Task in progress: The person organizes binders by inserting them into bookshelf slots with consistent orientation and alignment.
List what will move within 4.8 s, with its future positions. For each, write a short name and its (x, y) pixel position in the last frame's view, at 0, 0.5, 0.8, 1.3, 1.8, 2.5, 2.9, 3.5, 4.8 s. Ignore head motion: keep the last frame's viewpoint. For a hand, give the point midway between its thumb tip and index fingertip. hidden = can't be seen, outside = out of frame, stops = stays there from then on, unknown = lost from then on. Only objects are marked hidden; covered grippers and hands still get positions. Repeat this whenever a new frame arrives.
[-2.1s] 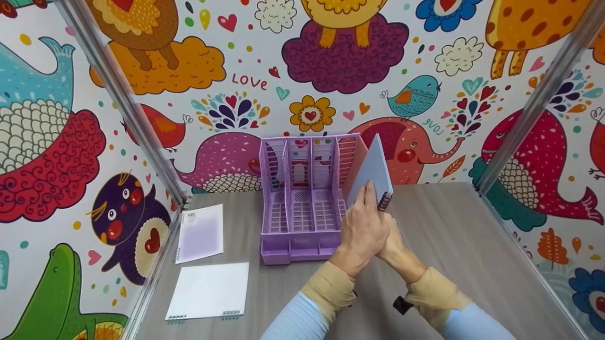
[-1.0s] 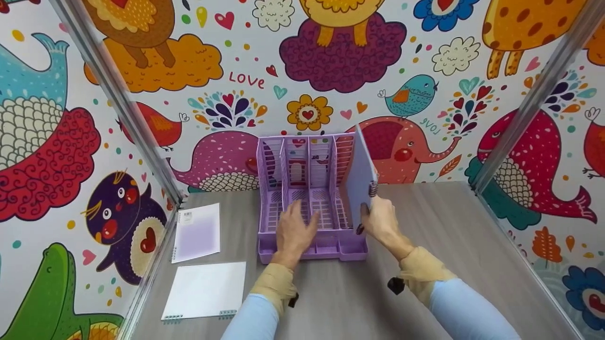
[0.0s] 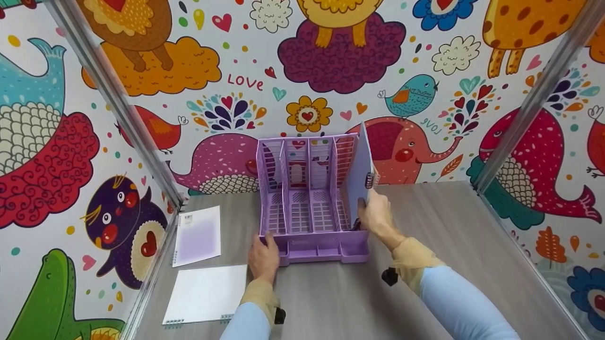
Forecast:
left hand: (264, 237) (261, 239) (264, 241) (265, 241) (265, 241) (265, 241) (266, 241) (266, 241) (241, 254)
right hand: (362, 201) (357, 200) (355, 203) (353, 207) (351, 219) (364, 215) (365, 217) (364, 209) (357, 232)

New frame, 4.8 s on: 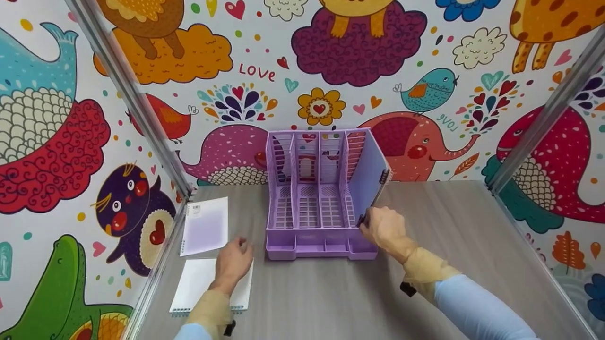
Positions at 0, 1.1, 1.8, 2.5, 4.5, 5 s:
white notebook with teal spiral: (206, 284) (206, 284) (206, 284) (214, 285) (214, 281) (215, 275)
left hand: (248, 246) (192, 265) (157, 301) unknown
right hand: (366, 229) (293, 253) (251, 279) (232, 301) (234, 308) (234, 290)

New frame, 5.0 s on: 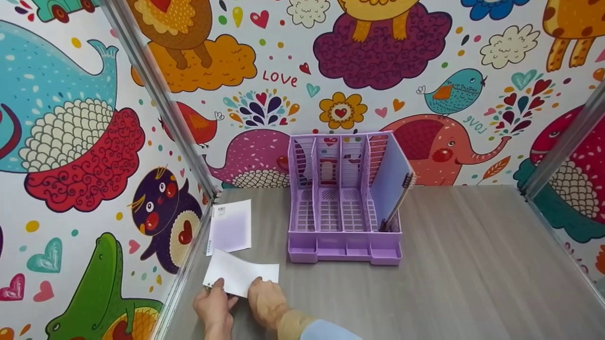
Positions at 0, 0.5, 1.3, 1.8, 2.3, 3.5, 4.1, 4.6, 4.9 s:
white notebook with teal spiral: (239, 275) (244, 259) (252, 243) (256, 234) (276, 222) (327, 194) (349, 188) (362, 184) (367, 180)
left hand: (223, 283) (237, 276) (251, 262) (256, 252) (275, 252) (283, 235) (289, 227) stops
right hand: (257, 290) (262, 285) (266, 265) (265, 255) (283, 244) (326, 220) (348, 211) (358, 206) (364, 203)

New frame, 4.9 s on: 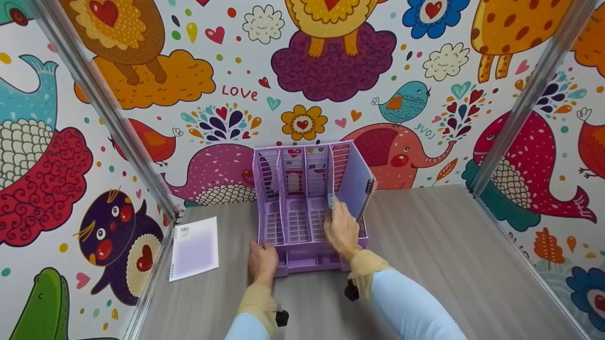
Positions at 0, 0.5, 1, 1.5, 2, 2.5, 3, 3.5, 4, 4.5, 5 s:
left hand: (259, 246) (258, 246) (260, 247) (259, 246) (262, 248) (263, 248) (263, 248) (263, 249) (259, 247) (240, 253) (215, 268)
right hand: (330, 211) (332, 211) (334, 210) (333, 206) (334, 214) (332, 217) (332, 220) (336, 230) (337, 233) (318, 237) (302, 247)

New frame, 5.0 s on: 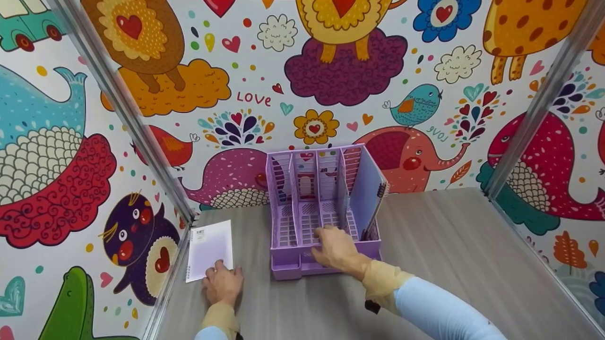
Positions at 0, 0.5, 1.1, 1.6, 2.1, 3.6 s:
lilac and white spiral notebook: (210, 250) (210, 251) (210, 251) (210, 259) (211, 270) (213, 274)
left hand: (230, 270) (231, 278) (231, 281) (235, 288) (240, 295) (205, 297)
right hand: (315, 249) (299, 267) (287, 282) (284, 288) (280, 292) (269, 306)

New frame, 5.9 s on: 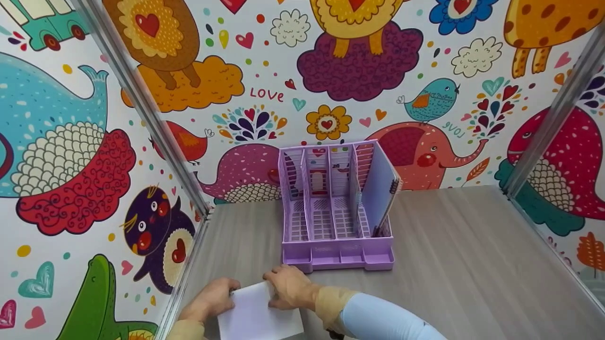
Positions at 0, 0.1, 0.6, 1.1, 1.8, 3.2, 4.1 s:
lilac and white spiral notebook: (258, 314) (259, 313) (263, 308) (273, 294) (286, 263) (331, 167) (343, 184)
left hand: (234, 306) (236, 303) (243, 294) (247, 276) (261, 239) (287, 245) (287, 244)
right hand: (267, 296) (268, 297) (276, 304) (285, 291) (299, 263) (333, 188) (345, 205)

